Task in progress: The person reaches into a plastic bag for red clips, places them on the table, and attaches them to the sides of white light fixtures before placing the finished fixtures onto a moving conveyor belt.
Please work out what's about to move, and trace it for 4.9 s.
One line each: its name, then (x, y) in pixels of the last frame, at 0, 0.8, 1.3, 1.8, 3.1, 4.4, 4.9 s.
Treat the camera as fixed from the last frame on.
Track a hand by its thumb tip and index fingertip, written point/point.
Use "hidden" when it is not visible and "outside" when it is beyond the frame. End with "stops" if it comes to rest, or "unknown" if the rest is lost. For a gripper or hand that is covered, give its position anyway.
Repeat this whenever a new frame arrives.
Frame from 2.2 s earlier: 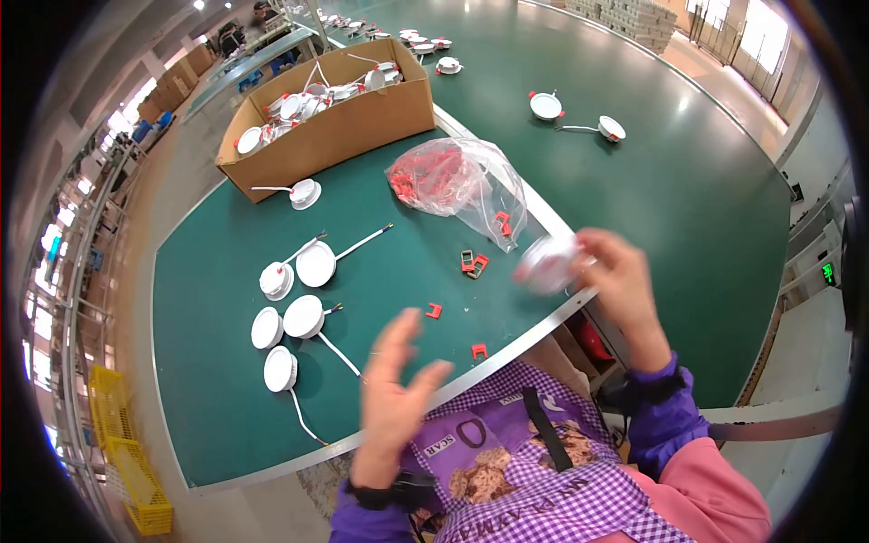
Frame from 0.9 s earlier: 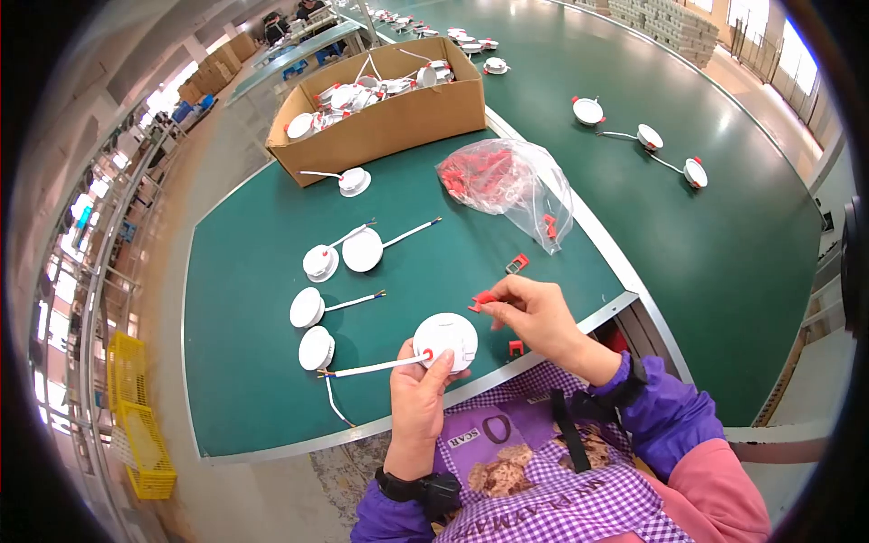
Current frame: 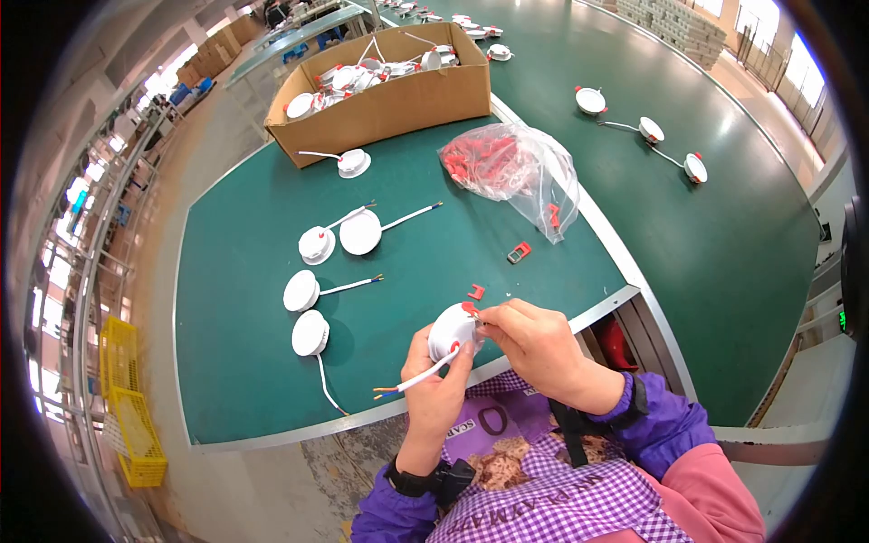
white round light fixture with cable: (454, 334) (481, 360) (490, 369) (452, 360) (472, 342) (697, 188) (708, 158)
red spring clip: (470, 311) (498, 335) (501, 348) (467, 379) hidden hidden hidden
red spring clip: (519, 252) (519, 252) (519, 252) hidden (486, 322) hidden hidden
left hand: (468, 342)/(452, 323) (480, 375)/(468, 348) (483, 386)/(469, 358) (403, 363)/(415, 335) (486, 345)/(475, 326) (379, 333)/(352, 295) (317, 340)/(308, 316)
right hand: (489, 332)/(488, 319) (500, 361)/(497, 329) (505, 345)/(497, 309) (518, 280)/(512, 268) (507, 342)/(498, 329) (630, 237)/(629, 211) (555, 234)/(550, 225)

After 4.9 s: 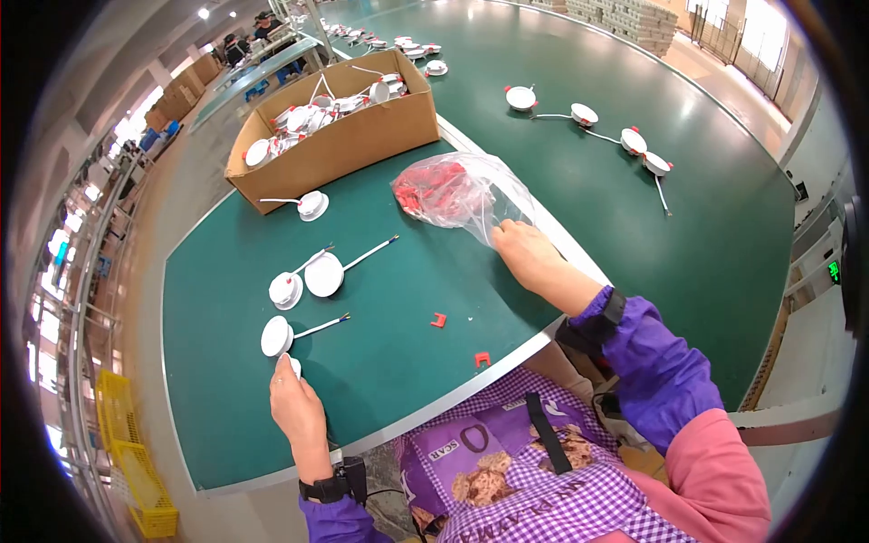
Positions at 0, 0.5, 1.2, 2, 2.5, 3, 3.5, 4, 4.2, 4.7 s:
white round light fixture with cable: (293, 369) (296, 377) (402, 363) (410, 360) (413, 358) (416, 358) (419, 356) (423, 375) (428, 387) (434, 363)
red spring clip: hidden (511, 257) (431, 342) (439, 335) (439, 337) (440, 339) (439, 336) (448, 350) (451, 366) (465, 362)
left hand: (296, 381)/(284, 359) (310, 385)/(285, 354) (391, 371)/(384, 359) (405, 371)/(392, 356) (412, 371)/(399, 354) (416, 370)/(403, 355) (422, 368)/(409, 352) (426, 388)/(408, 368) (430, 398)/(412, 378) (449, 379)/(420, 344)
right hand: (510, 253)/(503, 245) (497, 280)/(489, 276) (442, 348)/(440, 331) (455, 333)/(449, 324) (458, 337)/(453, 324) (457, 348)/(454, 336) (457, 356)/(452, 343) (455, 372)/(448, 340) (456, 386)/(448, 352) (472, 359)/(465, 353)

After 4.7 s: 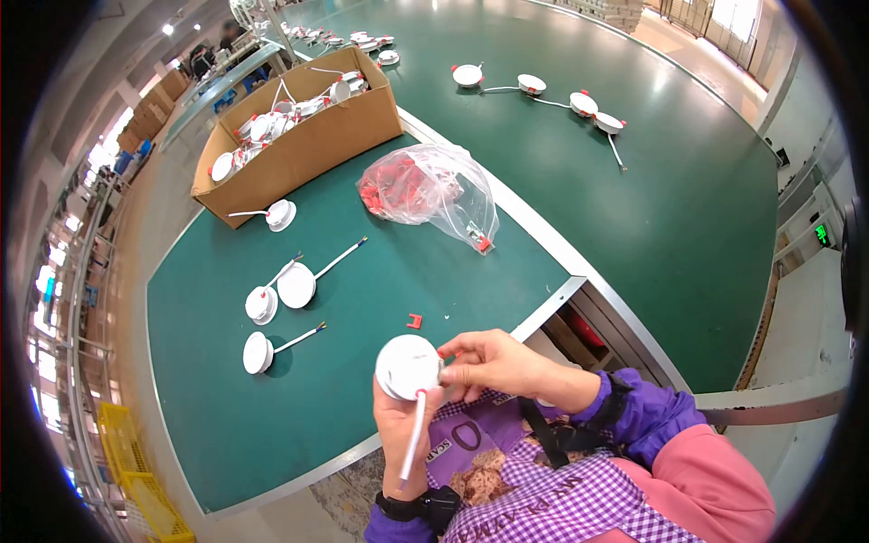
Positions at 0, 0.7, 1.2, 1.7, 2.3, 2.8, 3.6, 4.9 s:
white round light fixture with cable: (409, 368) (395, 391) (393, 396) (378, 399) (329, 419) (394, 401) (415, 382) (657, 180)
red spring clip: (441, 364) (428, 391) hidden hidden hidden hidden hidden hidden
red spring clip: (482, 243) (484, 237) (492, 255) (499, 274) (436, 314) (422, 346) (411, 367) hidden
left hand: (427, 383)/(394, 349) (371, 391)/(375, 371) (383, 396)/(373, 380) (362, 401)/(356, 386) (314, 421)/(305, 405) (385, 414)/(360, 394) (414, 396)/(397, 379) (320, 429)/(301, 403)
right hand: (447, 360)/(441, 354) (486, 223)/(485, 224) (487, 236)/(485, 234) (508, 275)/(503, 260) (451, 315)/(441, 309) (434, 344)/(433, 338) (430, 386)/(428, 380) (529, 238)/(525, 227)

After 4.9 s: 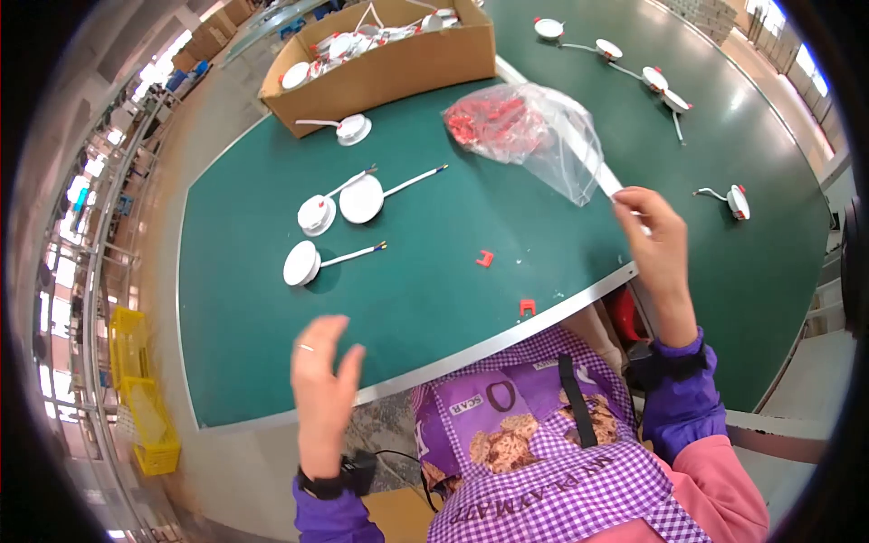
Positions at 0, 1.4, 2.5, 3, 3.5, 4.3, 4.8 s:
white round light fixture with cable: (301, 263) (428, 327) (498, 322) (496, 322) (500, 312) (483, 312) (483, 309)
red spring clip: hidden hidden (559, 235) (559, 247) (534, 284) (507, 288) (510, 282)
left hand: (360, 357)/(346, 324) (430, 343)/(427, 324) (487, 337)/(488, 311) (487, 335)/(487, 311) (490, 328)/(491, 305) (492, 330)/(477, 316) (496, 330)/(476, 305)
right hand: (626, 202)/(623, 190) (504, 127)/(497, 114) (569, 238)/(567, 229) (565, 258)/(561, 241) (543, 274)/(535, 269) (528, 314)/(522, 299) (531, 303)/(528, 284)

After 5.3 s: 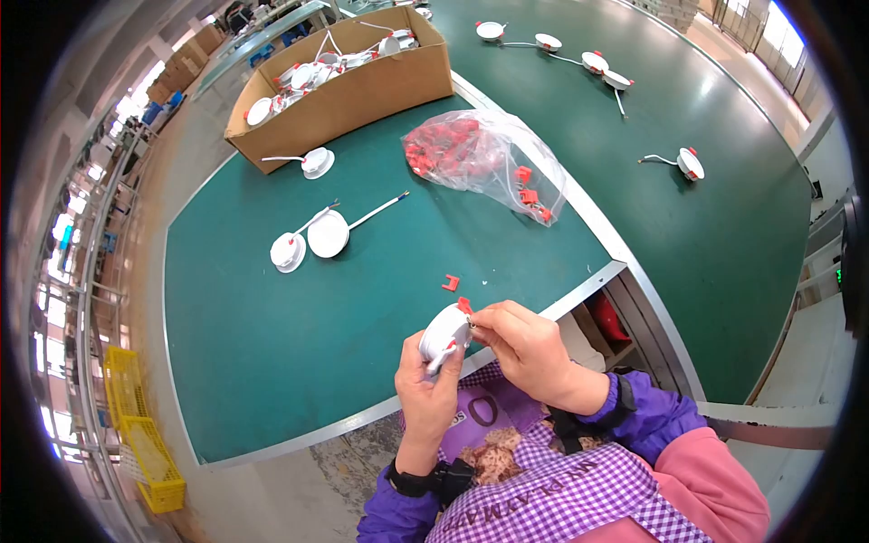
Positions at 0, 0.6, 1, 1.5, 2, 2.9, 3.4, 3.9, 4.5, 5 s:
white round light fixture with cable: (444, 334) (466, 353) (456, 348) (466, 355) (467, 354) (456, 350) (461, 347) (509, 332) (689, 156) (682, 148)
red spring clip: (464, 308) (480, 328) (474, 332) (481, 370) hidden hidden hidden hidden hidden hidden
red spring clip: hidden hidden hidden hidden (561, 216) (475, 324) (483, 318) (532, 304) hidden hidden
left hand: (457, 349)/(438, 331) (470, 365)/(446, 337) (459, 358)/(435, 338) (439, 363)/(434, 334) (469, 370)/(450, 338) (472, 353)/(457, 335) (480, 355)/(467, 333) (521, 342)/(513, 316) (375, 251)/(351, 217) (330, 234)/(328, 207)
right hand: (482, 333)/(478, 321) (486, 348)/(480, 312) (542, 203)/(535, 194) (520, 202)/(511, 186) (568, 220)/(568, 206) (502, 344)/(491, 331) (497, 335)/(493, 315) (541, 327)/(530, 297) (610, 199)/(605, 186) (519, 200)/(512, 192)

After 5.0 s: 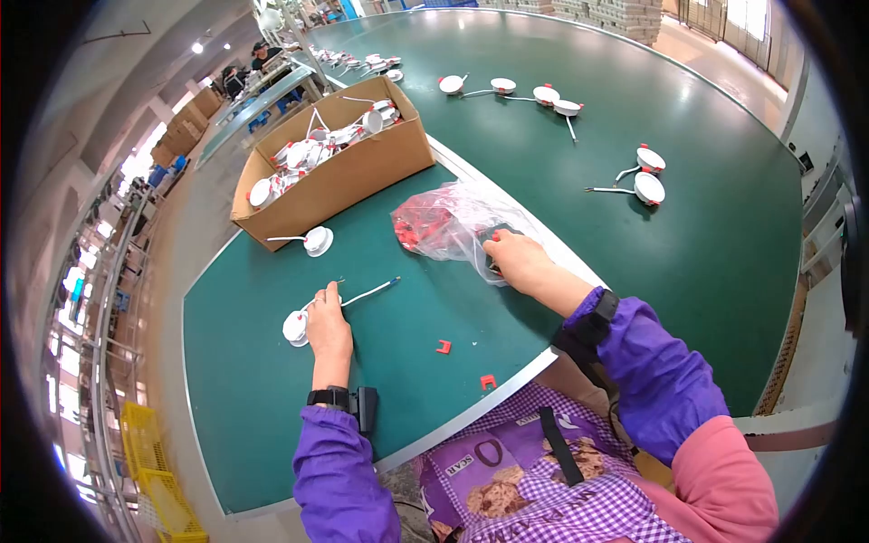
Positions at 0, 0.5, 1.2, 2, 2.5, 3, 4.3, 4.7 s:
white round light fixture with cable: (323, 307) (374, 362) (438, 376) (443, 400) (451, 395) (455, 396) (457, 392) (461, 390)
red spring clip: hidden (499, 251) (456, 356) (466, 374) (474, 372) (488, 399) hidden hidden
red spring clip: hidden hidden hidden hidden hidden (511, 268) (468, 369) (472, 367)
left hand: (334, 308)/(330, 284) (359, 365)/(359, 355) (447, 384)/(429, 366) (461, 408)/(439, 384) (465, 401)/(447, 381) (447, 402)/(444, 377) (474, 396)/(460, 376) (476, 397)/(460, 377)
right hand: (500, 262)/(493, 255) (511, 264)/(500, 251) (477, 374)/(469, 360) (476, 398)/(465, 361) (529, 292)/(523, 286) (524, 273)/(521, 263) (494, 387)/(482, 377) (496, 385)/(484, 376)

